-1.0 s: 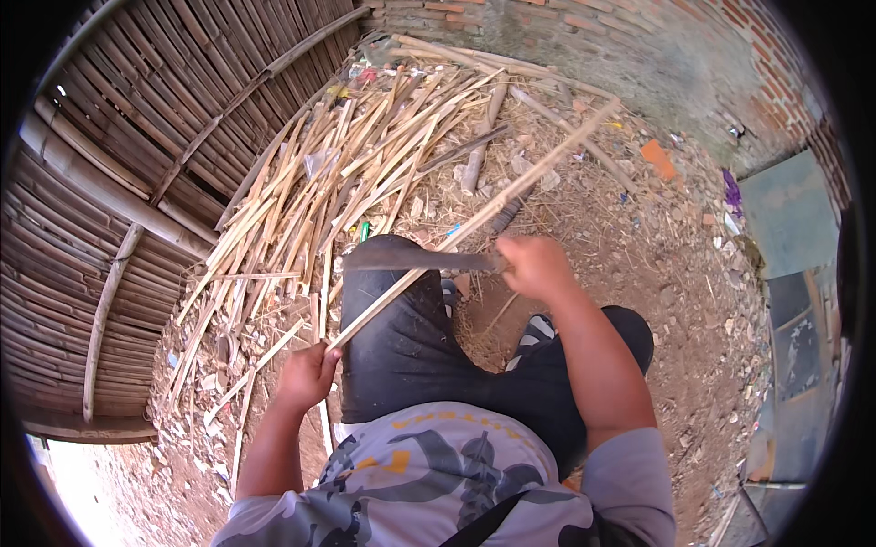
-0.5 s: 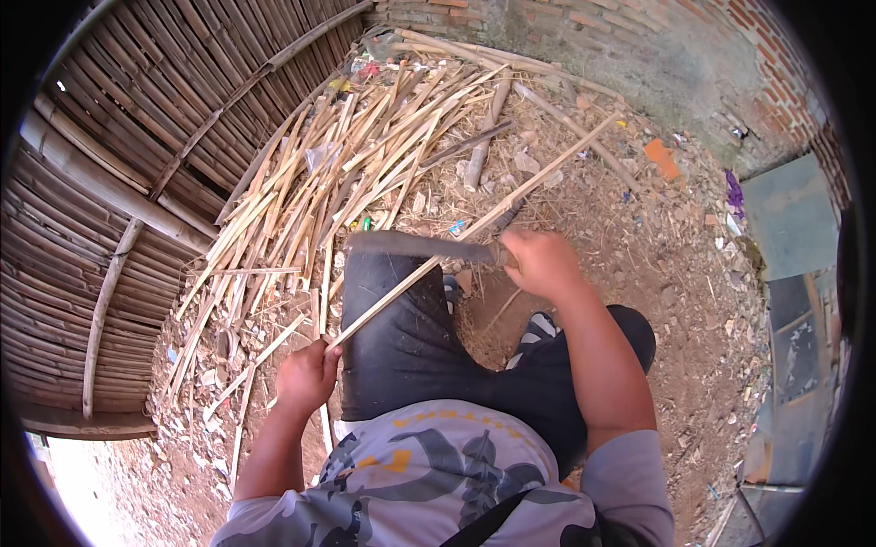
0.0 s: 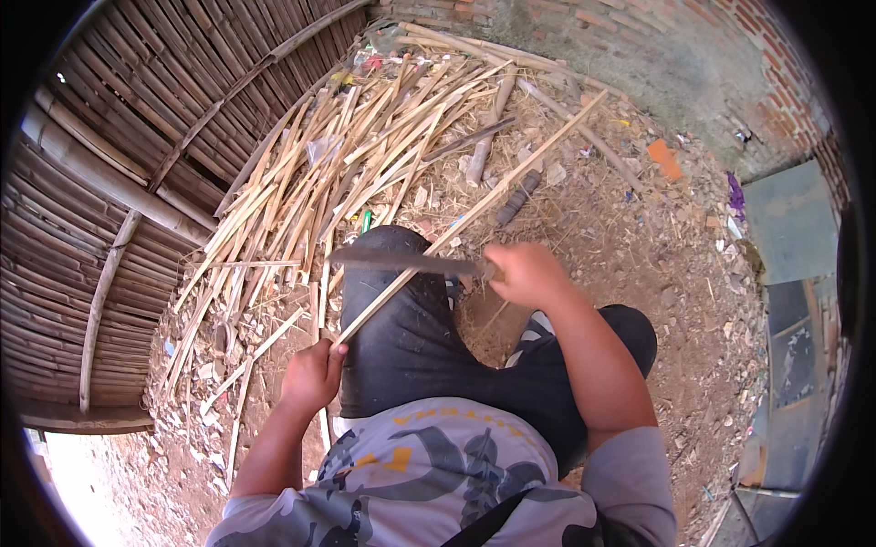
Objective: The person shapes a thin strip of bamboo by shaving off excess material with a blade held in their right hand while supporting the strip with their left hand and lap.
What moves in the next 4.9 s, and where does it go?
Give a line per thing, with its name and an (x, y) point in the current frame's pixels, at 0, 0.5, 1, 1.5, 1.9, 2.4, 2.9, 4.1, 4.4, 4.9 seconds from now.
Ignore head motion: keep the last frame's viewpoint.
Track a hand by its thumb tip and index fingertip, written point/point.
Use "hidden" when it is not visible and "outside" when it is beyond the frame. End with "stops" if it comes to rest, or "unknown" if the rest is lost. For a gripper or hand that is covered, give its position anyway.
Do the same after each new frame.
machete: (423, 263) (451, 233) (473, 213) (492, 204) (445, 247) (446, 249) (441, 251) (470, 205) (472, 213) (460, 219)
right hand: (499, 275)/(499, 257) (507, 268)/(507, 249) (508, 258)/(507, 241) (520, 248)/(523, 228) (500, 270)/(498, 259) (505, 267)/(507, 251) (508, 272)/(507, 249) (518, 252)/(519, 235) stops

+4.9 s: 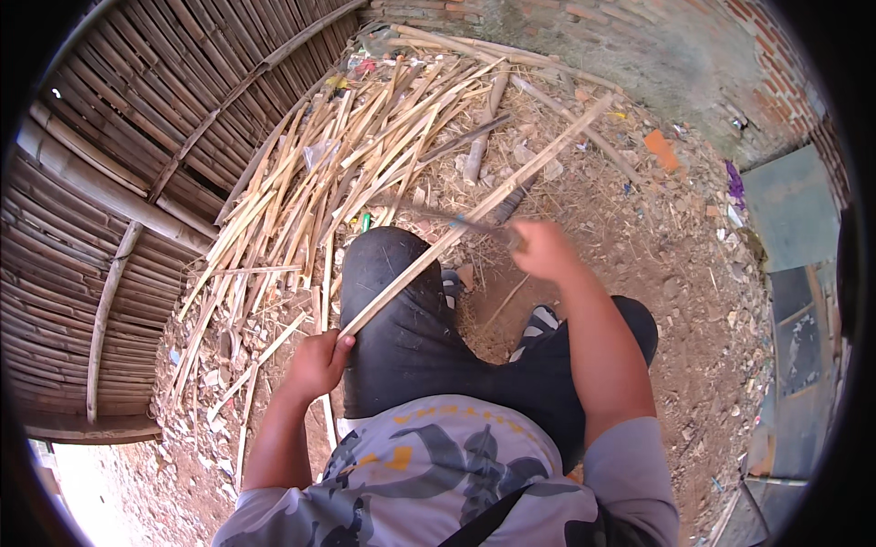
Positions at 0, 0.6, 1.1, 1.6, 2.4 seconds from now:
machete: (456, 220) (471, 199) (453, 208) (441, 229) (511, 171)
left hand: (351, 341)/(338, 357) (365, 344)/(338, 349) (361, 341)/(338, 353) (360, 348)/(341, 359) (373, 357)/(342, 359)
right hand: (514, 253)/(514, 236) (517, 249)/(518, 230) (508, 254)/(510, 237) (506, 259)/(508, 241) (532, 234)/(541, 224)

